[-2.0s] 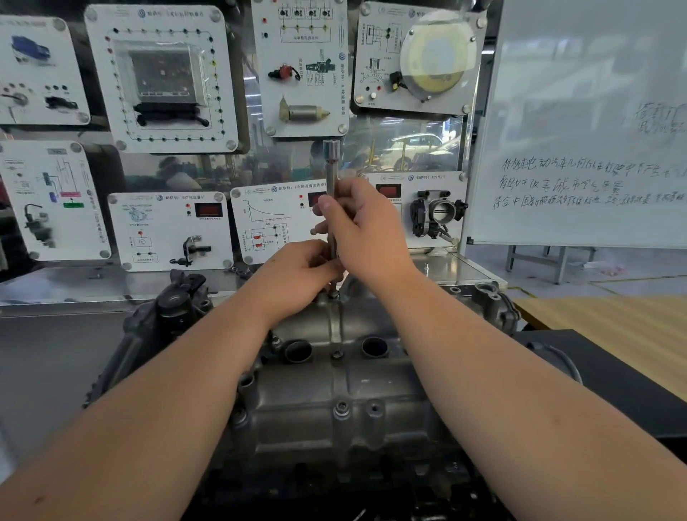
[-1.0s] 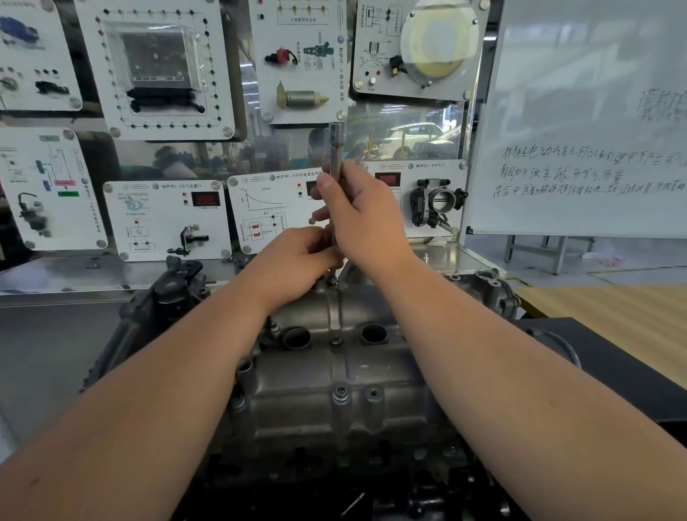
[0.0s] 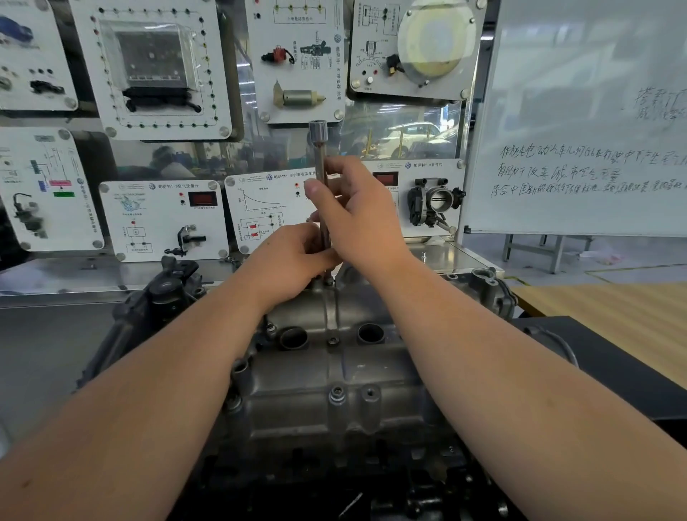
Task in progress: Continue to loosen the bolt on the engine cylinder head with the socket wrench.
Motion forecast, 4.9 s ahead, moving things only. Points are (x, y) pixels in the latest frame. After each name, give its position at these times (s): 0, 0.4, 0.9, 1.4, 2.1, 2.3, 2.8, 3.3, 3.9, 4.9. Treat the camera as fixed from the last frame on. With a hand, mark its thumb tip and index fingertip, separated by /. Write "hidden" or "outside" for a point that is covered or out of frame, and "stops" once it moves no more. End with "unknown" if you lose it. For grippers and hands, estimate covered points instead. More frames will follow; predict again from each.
left hand: (345, 251)/(330, 258) (338, 247)/(332, 255) (340, 247)/(332, 254) (340, 246)/(328, 255) (336, 243)/(337, 248) (345, 246)/(331, 248) (348, 247)/(332, 249) (339, 246)/(326, 250) (337, 238)/(337, 250) (336, 241)/(336, 254)
right hand: (311, 182)/(314, 166) (312, 180)/(320, 164) (317, 178)/(323, 164) (313, 182)/(325, 162) (327, 177)/(320, 186) (314, 178)/(325, 166) (311, 182)/(321, 174) (314, 179)/(322, 176) (326, 176)/(321, 189) (324, 180)/(319, 186)

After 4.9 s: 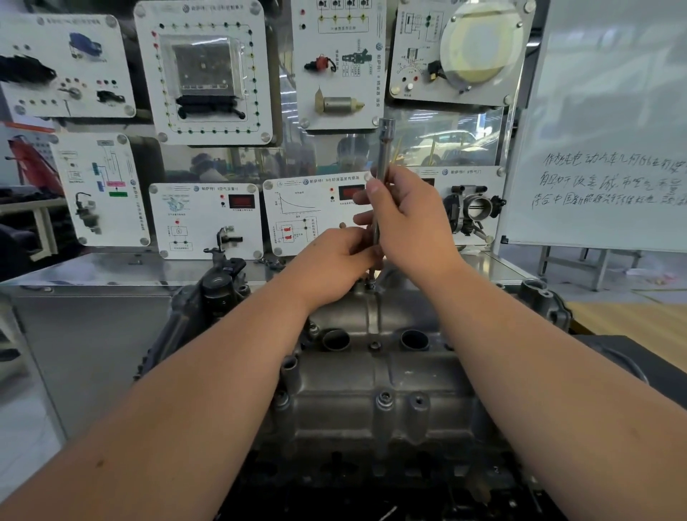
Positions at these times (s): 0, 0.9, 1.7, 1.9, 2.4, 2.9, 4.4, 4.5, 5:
right hand: (373, 182)/(366, 189) (374, 180)/(367, 175) (369, 180)/(360, 186) (365, 178)/(365, 166) (364, 180)/(372, 160) (366, 180)/(374, 162) (373, 179)/(370, 177) (376, 177)/(367, 186) (378, 175)/(366, 179)

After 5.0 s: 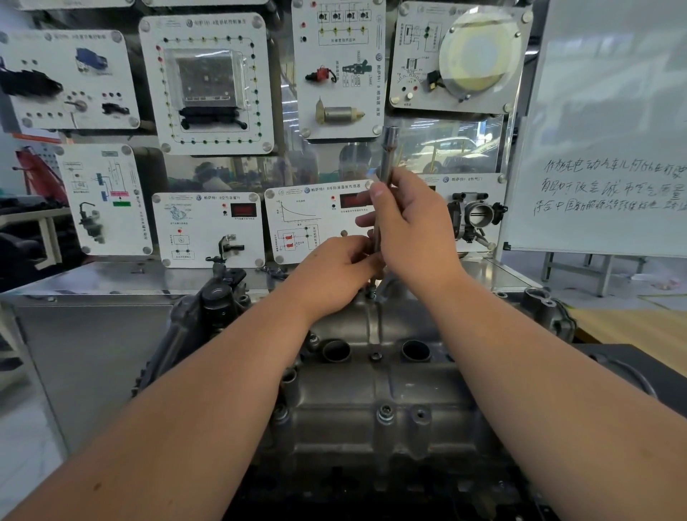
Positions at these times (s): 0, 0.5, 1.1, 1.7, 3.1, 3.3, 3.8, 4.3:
right hand: (378, 185)/(366, 188) (379, 182)/(370, 183) (367, 187)/(376, 173) (377, 183)/(367, 188) (379, 183)/(372, 176) (366, 186)/(381, 162) (368, 187)/(375, 173) (371, 187)/(369, 179)

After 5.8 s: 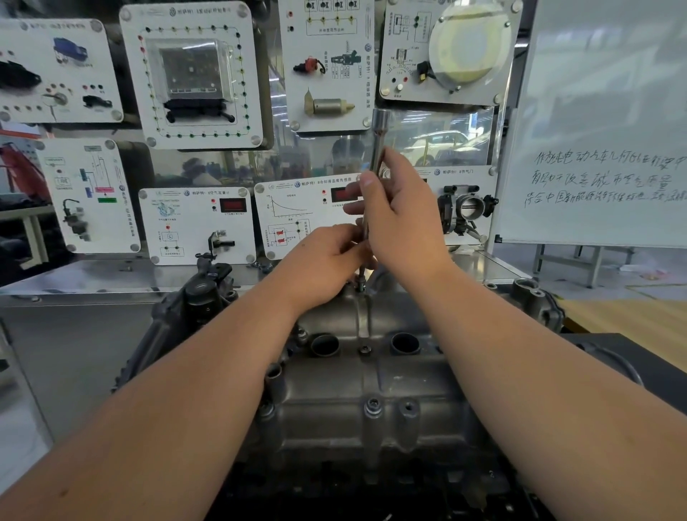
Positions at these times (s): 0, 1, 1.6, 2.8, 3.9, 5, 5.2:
left hand: (375, 238)/(380, 251) (375, 244)/(363, 250) (375, 239)/(368, 251) (374, 244)/(362, 249) (374, 244)/(371, 249) (372, 237)/(375, 253) (370, 245)/(367, 251)
right hand: (365, 172)/(364, 157) (358, 176)/(363, 161) (364, 177)/(357, 170) (360, 177)/(357, 166) (353, 179)/(361, 147) (361, 181)/(357, 173) (357, 183)/(359, 151)

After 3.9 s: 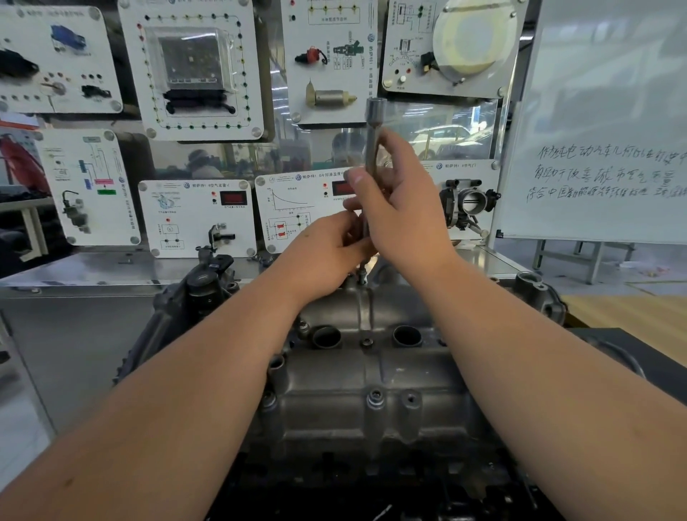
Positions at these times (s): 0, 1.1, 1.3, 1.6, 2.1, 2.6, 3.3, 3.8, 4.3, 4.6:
right hand: (356, 170)/(364, 137) (364, 173)/(360, 165) (360, 174)/(362, 142) (364, 176)/(364, 152) (361, 175)/(363, 145) (362, 176)/(357, 170) (351, 182)/(353, 177) (356, 176)/(364, 146) (351, 181)/(355, 155) (355, 176)/(364, 146)

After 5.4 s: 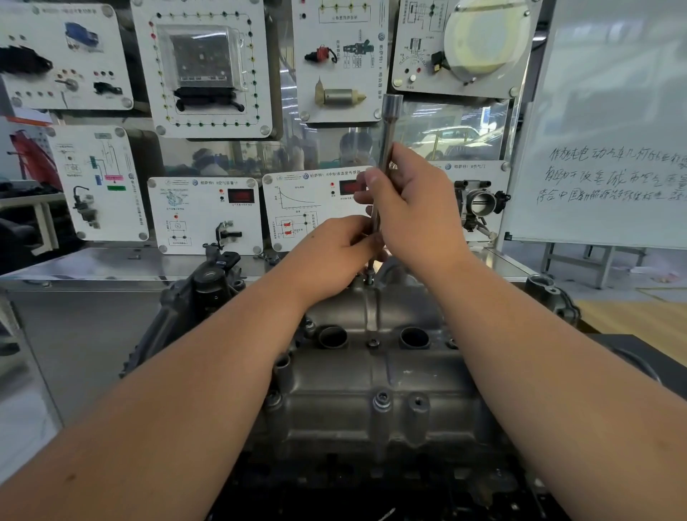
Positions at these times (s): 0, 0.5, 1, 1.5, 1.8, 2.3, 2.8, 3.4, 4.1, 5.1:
right hand: (377, 172)/(375, 179) (375, 171)/(368, 165) (378, 168)/(370, 148) (379, 165)/(392, 119) (379, 167)/(368, 161) (373, 167)/(364, 157) (366, 168)/(364, 150) (366, 174)/(368, 178) (366, 172)/(361, 174) (371, 171)/(376, 131)

